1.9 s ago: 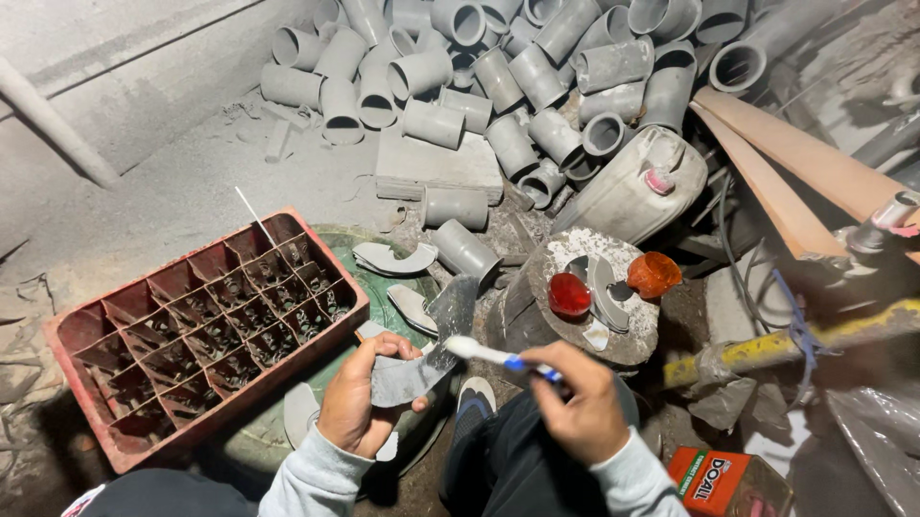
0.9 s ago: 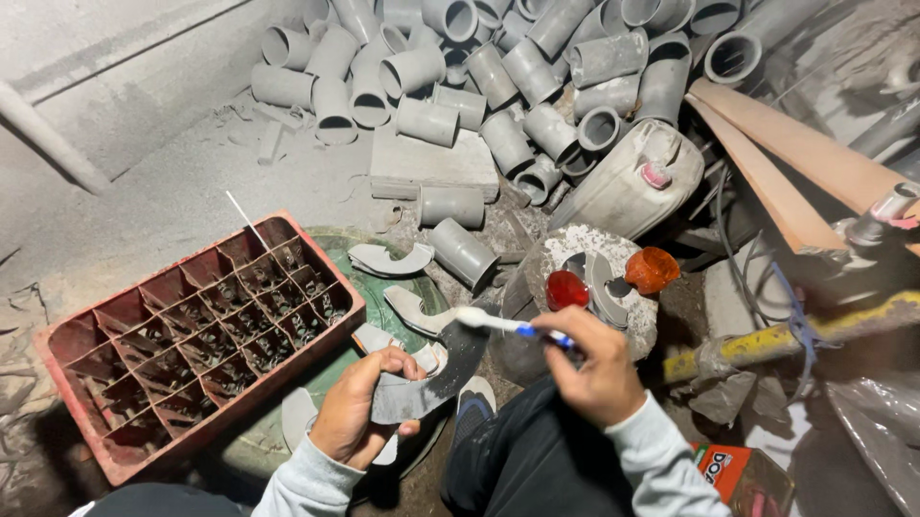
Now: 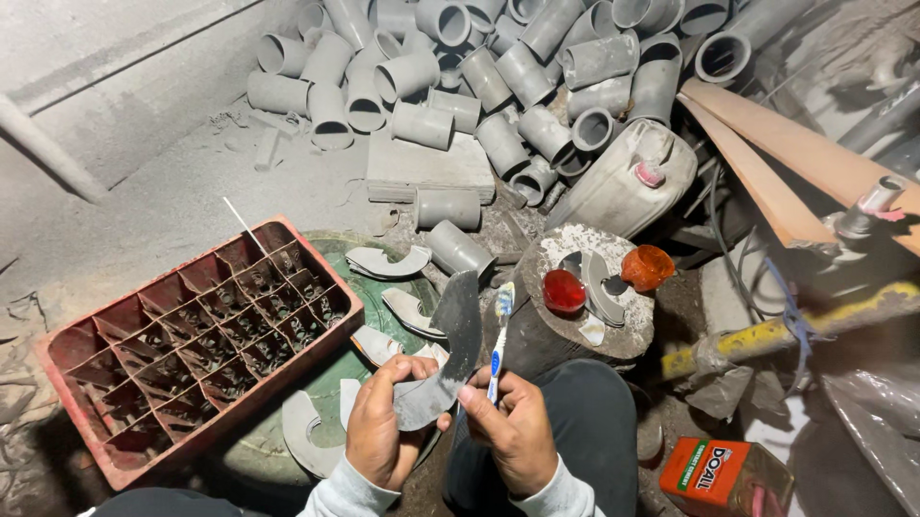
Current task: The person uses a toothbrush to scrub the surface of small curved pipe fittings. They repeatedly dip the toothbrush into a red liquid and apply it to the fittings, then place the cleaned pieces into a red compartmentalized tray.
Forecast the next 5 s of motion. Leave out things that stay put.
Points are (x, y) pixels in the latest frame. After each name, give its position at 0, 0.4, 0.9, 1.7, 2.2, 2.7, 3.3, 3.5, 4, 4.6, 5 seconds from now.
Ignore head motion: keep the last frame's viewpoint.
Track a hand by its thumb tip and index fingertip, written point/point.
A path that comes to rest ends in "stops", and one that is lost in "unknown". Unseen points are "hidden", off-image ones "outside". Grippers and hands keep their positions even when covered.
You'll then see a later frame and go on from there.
blue and white toothbrush: (499, 349) (516, 335) (604, 289) (611, 315) (606, 339) (557, 324) (529, 342) (594, 310) (539, 329) (467, 322) (471, 335)
flat curved grey plastic piece: (457, 362) (481, 335) (438, 324) (438, 323) (441, 322) (462, 327) (474, 335) (471, 335) (449, 329) (401, 322) (412, 337)
left hand: (400, 360)/(420, 378) (462, 400)/(442, 349) (415, 362)/(436, 351) (418, 358)/(439, 351) (422, 357)/(443, 349) (436, 366)/(468, 358) (446, 375)/(480, 365) (436, 376)/(473, 367) (417, 373)/(452, 359) (377, 373)/(416, 352) (389, 384)/(426, 363)
right hand: (466, 394)/(464, 398) (484, 370)/(487, 376) (621, 302)/(624, 291) (627, 330)/(630, 322) (624, 345)/(625, 332) (564, 347)/(564, 330) (562, 356)/(560, 339) (606, 328)/(603, 310) (568, 342)/(563, 325) (492, 337)/(487, 321) (500, 342)/(495, 325)

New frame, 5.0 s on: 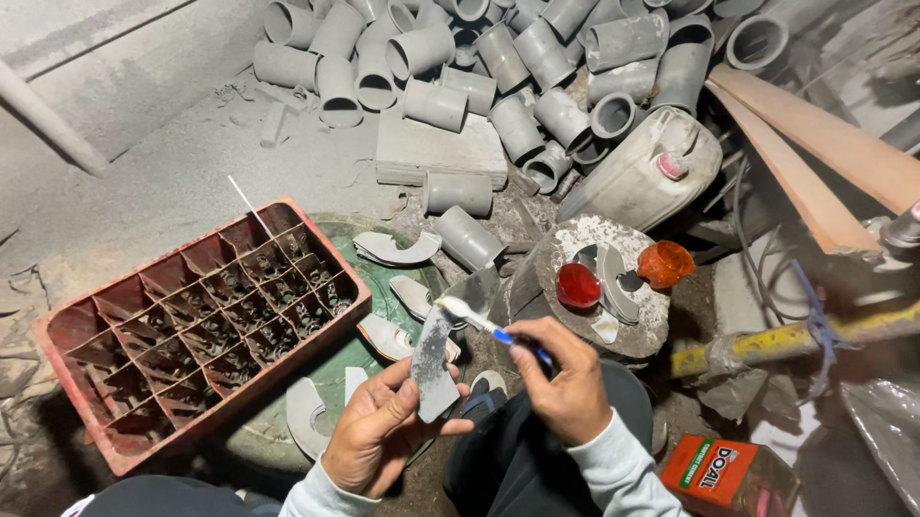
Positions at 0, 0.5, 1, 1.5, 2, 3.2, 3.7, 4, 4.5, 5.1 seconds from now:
blue and white toothbrush: (494, 332) (485, 341) (508, 348) (498, 350) (528, 312) (499, 337) (480, 361) (501, 329) (515, 348) (611, 290)
flat curved grey plastic piece: (434, 333) (414, 352) (405, 346) (411, 345) (421, 355) (414, 358) (398, 352) (420, 364) (492, 422) (418, 359)
left hand: (411, 383)/(447, 360) (381, 398)/(423, 380) (376, 397)/(415, 377) (380, 397)/(421, 378) (385, 410)/(426, 390) (389, 407)/(426, 385) (422, 420)/(426, 371) (427, 430)/(357, 330) (426, 448)/(459, 400) (410, 396)/(415, 372)
right hand: (525, 340)/(520, 323) (511, 357)/(504, 339) (526, 363)/(519, 347) (527, 363)/(522, 349) (548, 330)/(545, 313) (521, 353)/(520, 334) (457, 409)/(451, 418) (492, 378)/(497, 390) (529, 387)/(531, 391) (630, 308)/(633, 296)

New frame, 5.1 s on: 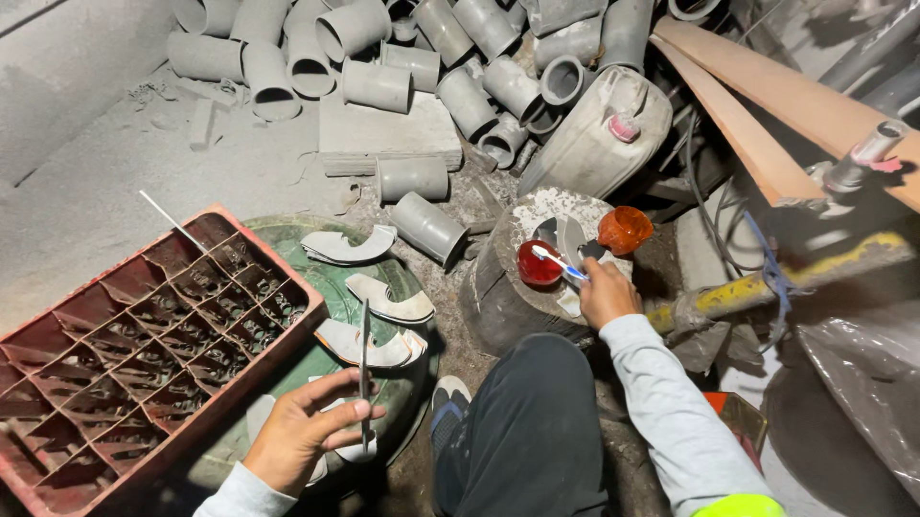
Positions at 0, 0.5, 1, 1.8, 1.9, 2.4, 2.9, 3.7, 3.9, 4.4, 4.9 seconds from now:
blue and white toothbrush: (563, 266) (578, 267) (588, 309) (478, 313) (441, 347) (442, 336) (464, 325) (439, 342) (477, 311) (499, 283) (440, 367)
flat curved grey plastic piece: (365, 366) (386, 357) (386, 353) (383, 362) (385, 366) (384, 369) (366, 364) (366, 368) (366, 365) (409, 377) (397, 342)
left hand: (358, 406)/(364, 379) (377, 387)/(395, 365) (373, 379)/(395, 357) (359, 397)/(402, 369) (363, 393)/(405, 370) (365, 404)/(404, 375) (345, 405)/(389, 371) (346, 411)/(390, 376) (345, 411)/(388, 377) (382, 437)/(390, 389) (335, 378)/(348, 345)
right hand: (584, 282)/(586, 270) (595, 285)/(595, 279) (603, 323)/(610, 321) (487, 343)/(481, 323) (469, 364)/(459, 346) (463, 356)/(455, 340) (476, 344)/(470, 326) (478, 344)/(468, 332) (486, 332)/(478, 316) (518, 309)/(512, 292) (494, 370)/(478, 346)

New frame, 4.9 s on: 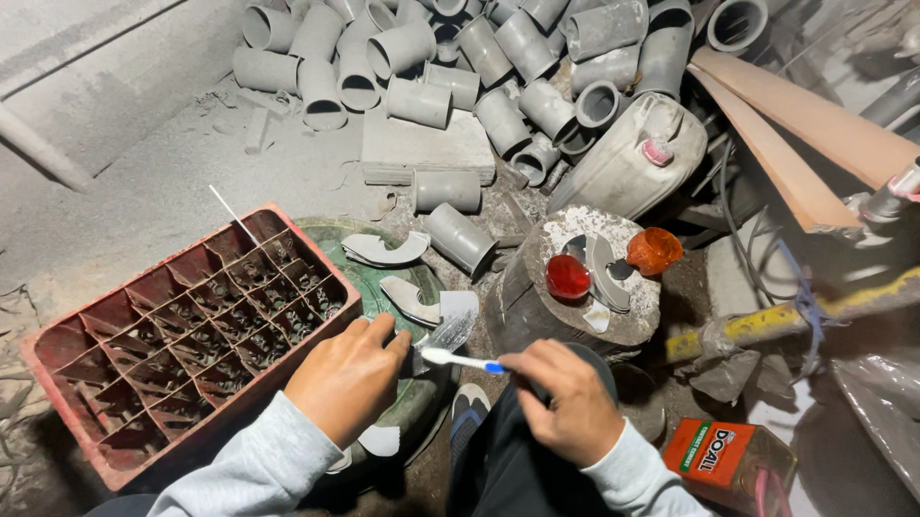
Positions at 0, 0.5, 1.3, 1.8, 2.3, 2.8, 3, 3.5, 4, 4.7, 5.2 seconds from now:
blue and white toothbrush: (483, 365) (481, 360) (476, 373) (582, 280) (599, 290) (629, 312) (627, 331) (524, 348) (539, 331) (494, 378) (540, 322)
flat curved grey plastic piece: (443, 339) (444, 338) (438, 340) (447, 357) (450, 350) (449, 344) (457, 346) (467, 366) (471, 360) (460, 348) (459, 357)
left hand: (384, 367)/(397, 338) (387, 365)/(400, 335) (392, 380)/(402, 341) (390, 392)/(413, 345) (401, 398)/(420, 349) (396, 389)/(419, 342) (399, 378)/(422, 339) (408, 397)/(427, 357) (411, 401)/(429, 363) (407, 388)/(420, 346) (415, 402)/(419, 362)
right hand: (534, 372)/(521, 347) (531, 375)/(516, 349) (532, 387)/(511, 360) (609, 300)/(607, 284) (618, 303)/(616, 285) (651, 331)/(652, 314) (642, 342)/(640, 329) (556, 357)/(545, 339) (570, 346)/(561, 329) (538, 390)/(520, 367) (567, 336)/(555, 320)

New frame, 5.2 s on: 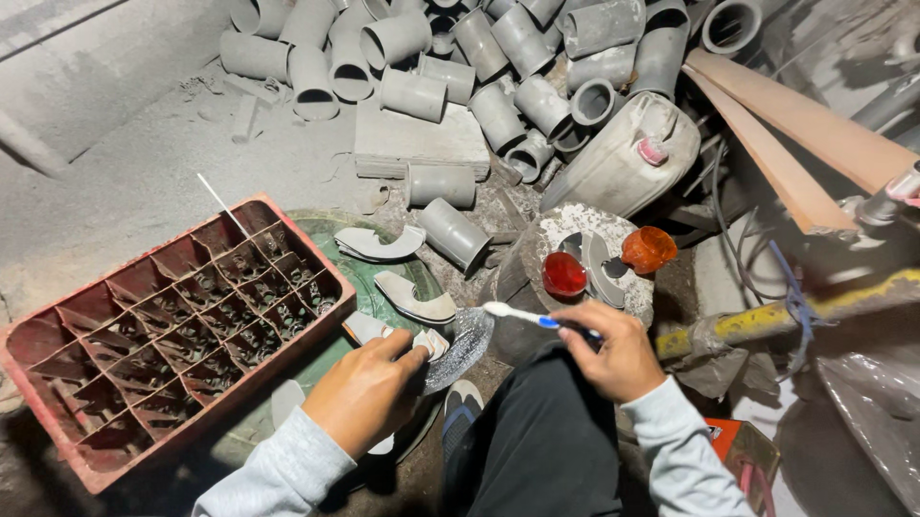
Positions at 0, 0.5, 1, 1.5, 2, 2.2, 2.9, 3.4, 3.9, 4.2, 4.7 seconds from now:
blue and white toothbrush: (539, 319) (491, 371) (496, 333) (444, 241) (433, 247) (430, 249) (424, 245) (424, 245) (423, 246) (426, 250) (437, 264)
flat curved grey plastic piece: (460, 353) (453, 355) (447, 368) (283, 267) (249, 222) hidden hidden hidden (232, 205) stops
flat curved light grey plastic piece: (381, 445) (381, 445) (381, 445) (381, 445) (381, 445) (381, 445) (381, 445) (381, 445) (381, 445) (381, 445) (351, 400)
left hand: (414, 398)/(418, 358) (400, 398)/(413, 361) (394, 398)/(408, 364) (232, 283)/(241, 274) (238, 192)/(246, 186) (250, 196)/(253, 178) (258, 211)/(254, 198) (274, 218)/(265, 195) (300, 209)/(312, 179) (351, 419)/(358, 403) (359, 455)/(388, 411)
right hand: (566, 333)/(555, 316) (541, 373)/(523, 353) (531, 343)/(520, 325) (455, 252)/(452, 239) (449, 260)/(445, 250) (447, 258)/(443, 247) (443, 254)/(438, 244) (445, 254)/(438, 244) (443, 259)/(438, 248) (443, 263)/(439, 251) (453, 280)/(449, 268)

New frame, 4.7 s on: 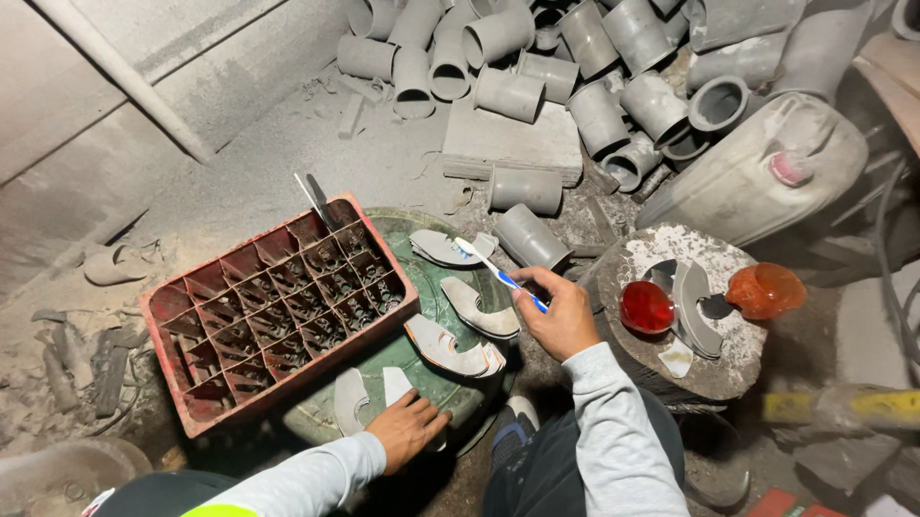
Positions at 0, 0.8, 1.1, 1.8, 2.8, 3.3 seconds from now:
blue and white toothbrush: (502, 276) (511, 322) (567, 326) (694, 317) (701, 339) (723, 357)
flat curved light grey plastic piece: (402, 399) (471, 382) (486, 354) (416, 313) (413, 326) (434, 327)
left hand: (414, 448)/(445, 411) (466, 410)/(456, 348) (453, 401)/(493, 394) (396, 318)/(406, 301) (398, 328)/(397, 318) (397, 322)/(420, 328)
right hand: (517, 294)/(514, 280) (489, 366)/(505, 342) (520, 354)/(548, 340) (695, 354)/(687, 344) (729, 360)/(730, 361) (749, 388)/(746, 384)

